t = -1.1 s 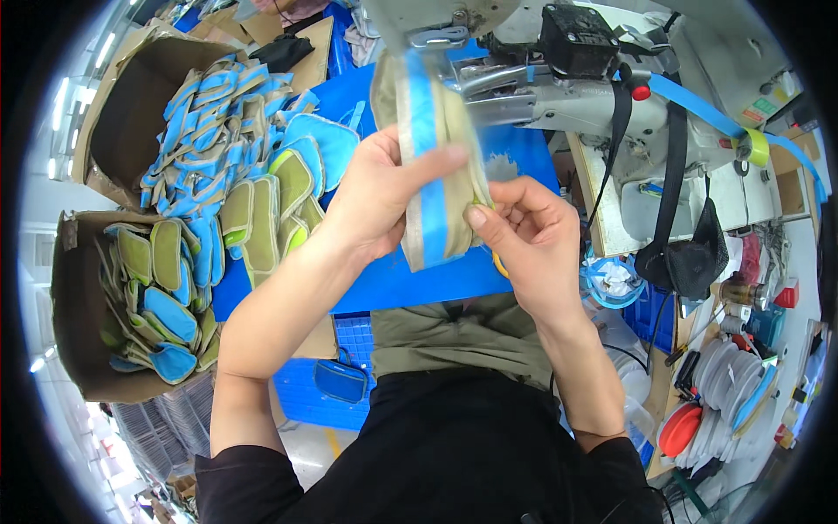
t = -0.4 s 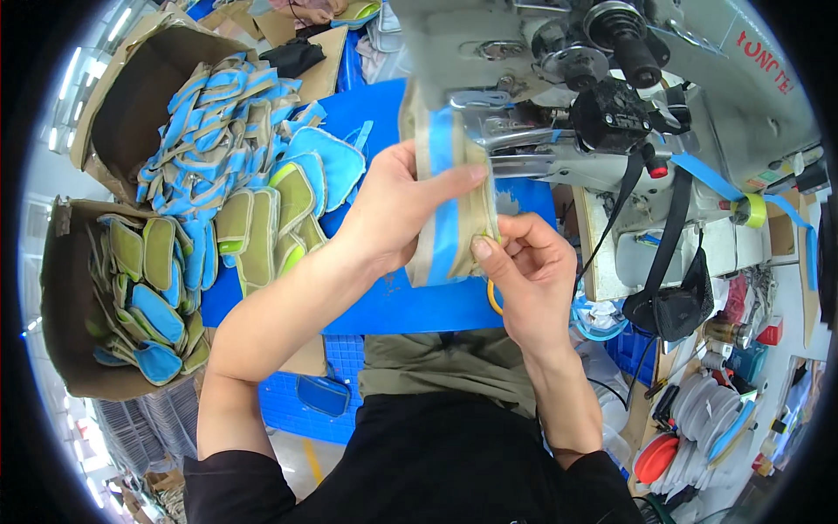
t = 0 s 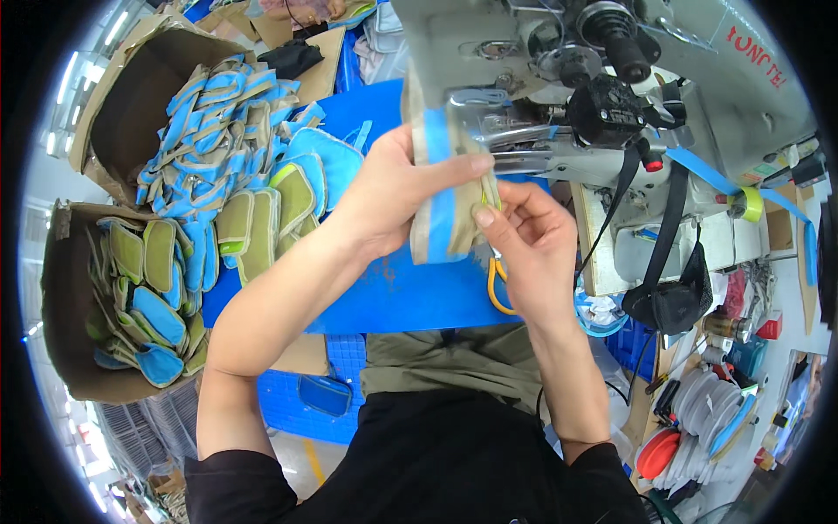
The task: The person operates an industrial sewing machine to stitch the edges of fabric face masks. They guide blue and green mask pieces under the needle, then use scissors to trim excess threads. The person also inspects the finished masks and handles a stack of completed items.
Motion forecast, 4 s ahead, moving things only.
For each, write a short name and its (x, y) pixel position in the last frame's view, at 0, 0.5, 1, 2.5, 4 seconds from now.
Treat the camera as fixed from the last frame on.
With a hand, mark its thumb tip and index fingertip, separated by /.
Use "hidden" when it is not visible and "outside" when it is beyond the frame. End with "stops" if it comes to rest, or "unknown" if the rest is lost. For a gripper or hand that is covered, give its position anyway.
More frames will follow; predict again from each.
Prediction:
left hand: (481, 163)/(477, 145) (480, 179)/(476, 170) (479, 150)/(476, 145) (452, 173)/(464, 168) (465, 156)/(457, 130)
right hand: (478, 212)/(482, 189) (478, 218)/(480, 197) (477, 200)/(477, 174) (481, 220)/(493, 210) (467, 190)/(475, 181)

